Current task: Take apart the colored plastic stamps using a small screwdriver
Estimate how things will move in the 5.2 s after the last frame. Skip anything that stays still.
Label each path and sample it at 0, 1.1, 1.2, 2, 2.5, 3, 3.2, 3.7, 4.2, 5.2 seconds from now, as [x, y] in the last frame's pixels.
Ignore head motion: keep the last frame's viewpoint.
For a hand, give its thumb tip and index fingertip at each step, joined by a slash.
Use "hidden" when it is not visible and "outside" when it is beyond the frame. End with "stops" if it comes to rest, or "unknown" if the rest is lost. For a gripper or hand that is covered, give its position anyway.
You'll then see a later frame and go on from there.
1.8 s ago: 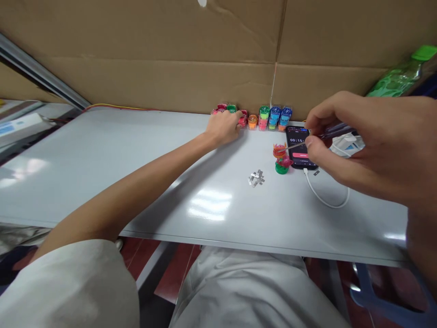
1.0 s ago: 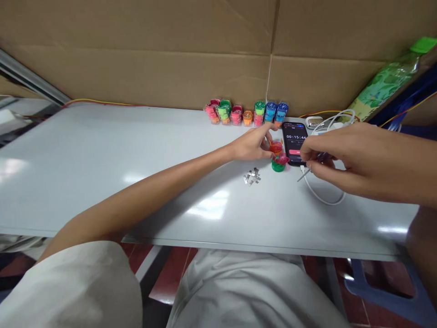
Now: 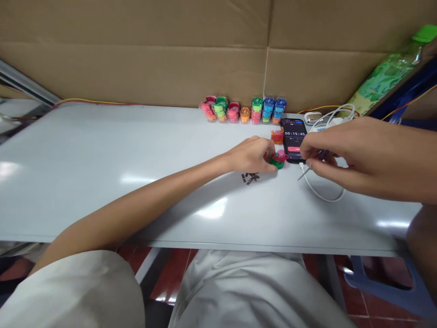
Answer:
small purple-handled screwdriver: [313, 163] [308, 165] [307, 165] [281, 170] [296, 152] [317, 128] [348, 114] [338, 146] [295, 178] [259, 146]
orange plastic stamp: [244, 115] [245, 114] [245, 114] [248, 139] [250, 162] [292, 131] [326, 117] [321, 136] [278, 177] [254, 184]
yellow translucent cap: hidden hidden hidden hidden hidden [246, 155] [253, 156] [280, 167] hidden hidden
green and pink stacked caps: [277, 160] [278, 149] stops
left hand: [274, 170]/[271, 162] [246, 132]/[246, 119] [245, 131]/[244, 122] [250, 147]/[244, 141] [251, 165]/[239, 157] [253, 164]/[240, 153] [261, 168]/[255, 149] [280, 172]/[269, 168] [276, 184]/[284, 173] [266, 179]/[269, 179]
right hand: [310, 164]/[323, 169] [304, 171]/[314, 175] [303, 172]/[310, 175] [281, 164]/[279, 167] [254, 183]/[251, 143] [288, 160]/[285, 111] [312, 146]/[328, 87] [302, 160]/[323, 112] [270, 204]/[272, 157] [249, 143]/[253, 141]

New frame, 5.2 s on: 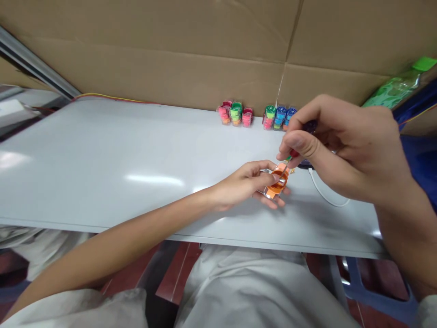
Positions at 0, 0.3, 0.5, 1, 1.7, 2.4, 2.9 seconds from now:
small purple-handled screwdriver: [296, 146] [295, 148] [293, 149] [291, 153] [295, 160] [301, 147] [304, 139]
orange plastic stamp: [277, 181] [277, 181] [277, 180] [274, 181] [269, 172] [267, 160] [270, 160]
left hand: [285, 178]/[286, 179] [284, 180]/[286, 177] [282, 179]/[286, 178] [279, 179]/[284, 180] [269, 168]/[279, 167] [267, 155]/[269, 154] [269, 155]/[276, 155]
right hand: [290, 142]/[289, 141] [287, 146]/[287, 144] [287, 145]/[287, 144] [280, 154]/[289, 153] [293, 159]/[289, 161] [301, 152]/[298, 139] [306, 143]/[302, 127]

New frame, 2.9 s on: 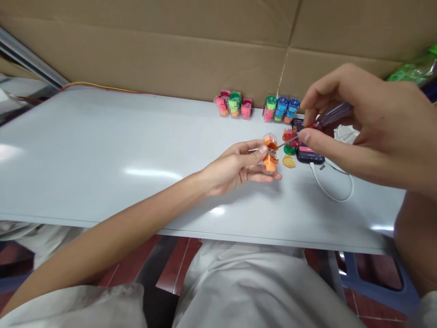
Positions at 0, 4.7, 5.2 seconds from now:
small purple-handled screwdriver: [309, 129] [348, 134] [345, 131]
orange plastic stamp: [270, 153] [249, 100] [249, 101]
left hand: [269, 148]/[277, 148] [244, 110]/[247, 103] [274, 111]/[273, 99]
right hand: [310, 134]/[306, 116] [349, 140]/[345, 151] unknown

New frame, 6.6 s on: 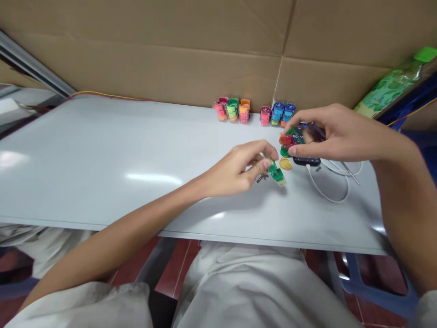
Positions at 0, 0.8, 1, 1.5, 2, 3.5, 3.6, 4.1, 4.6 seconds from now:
small purple-handled screwdriver: [328, 149] [317, 157] [320, 158] [322, 172] [314, 176] [303, 154] [303, 155] [300, 168] [293, 170]
green plastic stamp: [275, 172] [277, 195] stops
green translucent cap: [292, 135] [294, 148] [297, 139] [300, 152] [289, 161] stops
left hand: [276, 166]/[278, 166] [290, 163]/[287, 148] [291, 152]/[281, 140] [290, 159]/[295, 158] [282, 161]/[285, 164] [282, 171]/[292, 174] [288, 178]/[292, 181] [286, 189]/[284, 194] [285, 191]/[284, 195]
right hand: [289, 152]/[288, 141] [291, 159]/[290, 159] [288, 151]/[289, 151] [296, 151]/[290, 153] [292, 160]/[288, 160] [300, 156]/[309, 134] [297, 158]/[310, 134] [286, 179]/[292, 147] [283, 184]/[289, 151]

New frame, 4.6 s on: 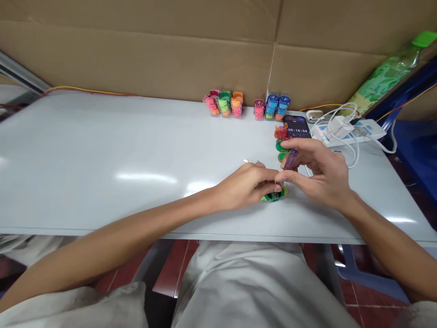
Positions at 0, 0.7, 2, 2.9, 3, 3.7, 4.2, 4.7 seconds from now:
small purple-handled screwdriver: [288, 166] [288, 166] [286, 170] [288, 172] [287, 172] [284, 175] [285, 169] [286, 172]
left hand: [280, 187]/[280, 191] [280, 189]/[278, 193] [280, 191]/[277, 198] [276, 189]/[277, 198] [276, 188]/[275, 198] [276, 200]/[283, 193] [275, 190]/[284, 189] [278, 187]/[278, 189]
right hand: [278, 180]/[283, 146] [278, 176]/[279, 152] [288, 173]/[287, 149] [295, 172]/[284, 160] [292, 176]/[282, 159] [286, 181]/[281, 161] [291, 175]/[282, 148] [285, 182]/[290, 136]

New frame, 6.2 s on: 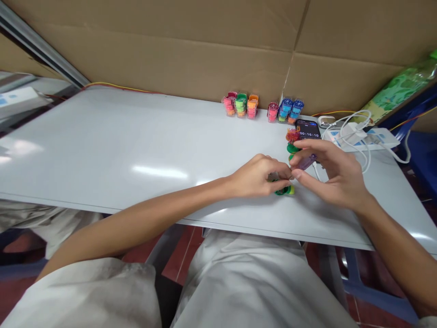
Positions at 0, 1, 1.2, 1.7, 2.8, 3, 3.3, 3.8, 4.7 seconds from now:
small purple-handled screwdriver: [300, 168] [304, 157] [312, 151] [297, 167] [297, 167] [299, 167] [297, 166] [308, 159] [296, 169]
left hand: [288, 182]/[290, 186] [278, 173]/[283, 175] [272, 169]/[277, 172] [269, 175]/[278, 177] [282, 192]/[282, 189] [282, 192]/[282, 188] [281, 188]/[282, 190] [273, 166]/[274, 171] [271, 175]/[272, 177]
right hand: [295, 176]/[297, 144] [300, 168]/[308, 138] [310, 158]/[325, 129] [296, 173]/[295, 152] [296, 175]/[294, 152] [296, 174]/[294, 153] [296, 172]/[295, 152] [303, 165]/[308, 144] [295, 175]/[295, 158]

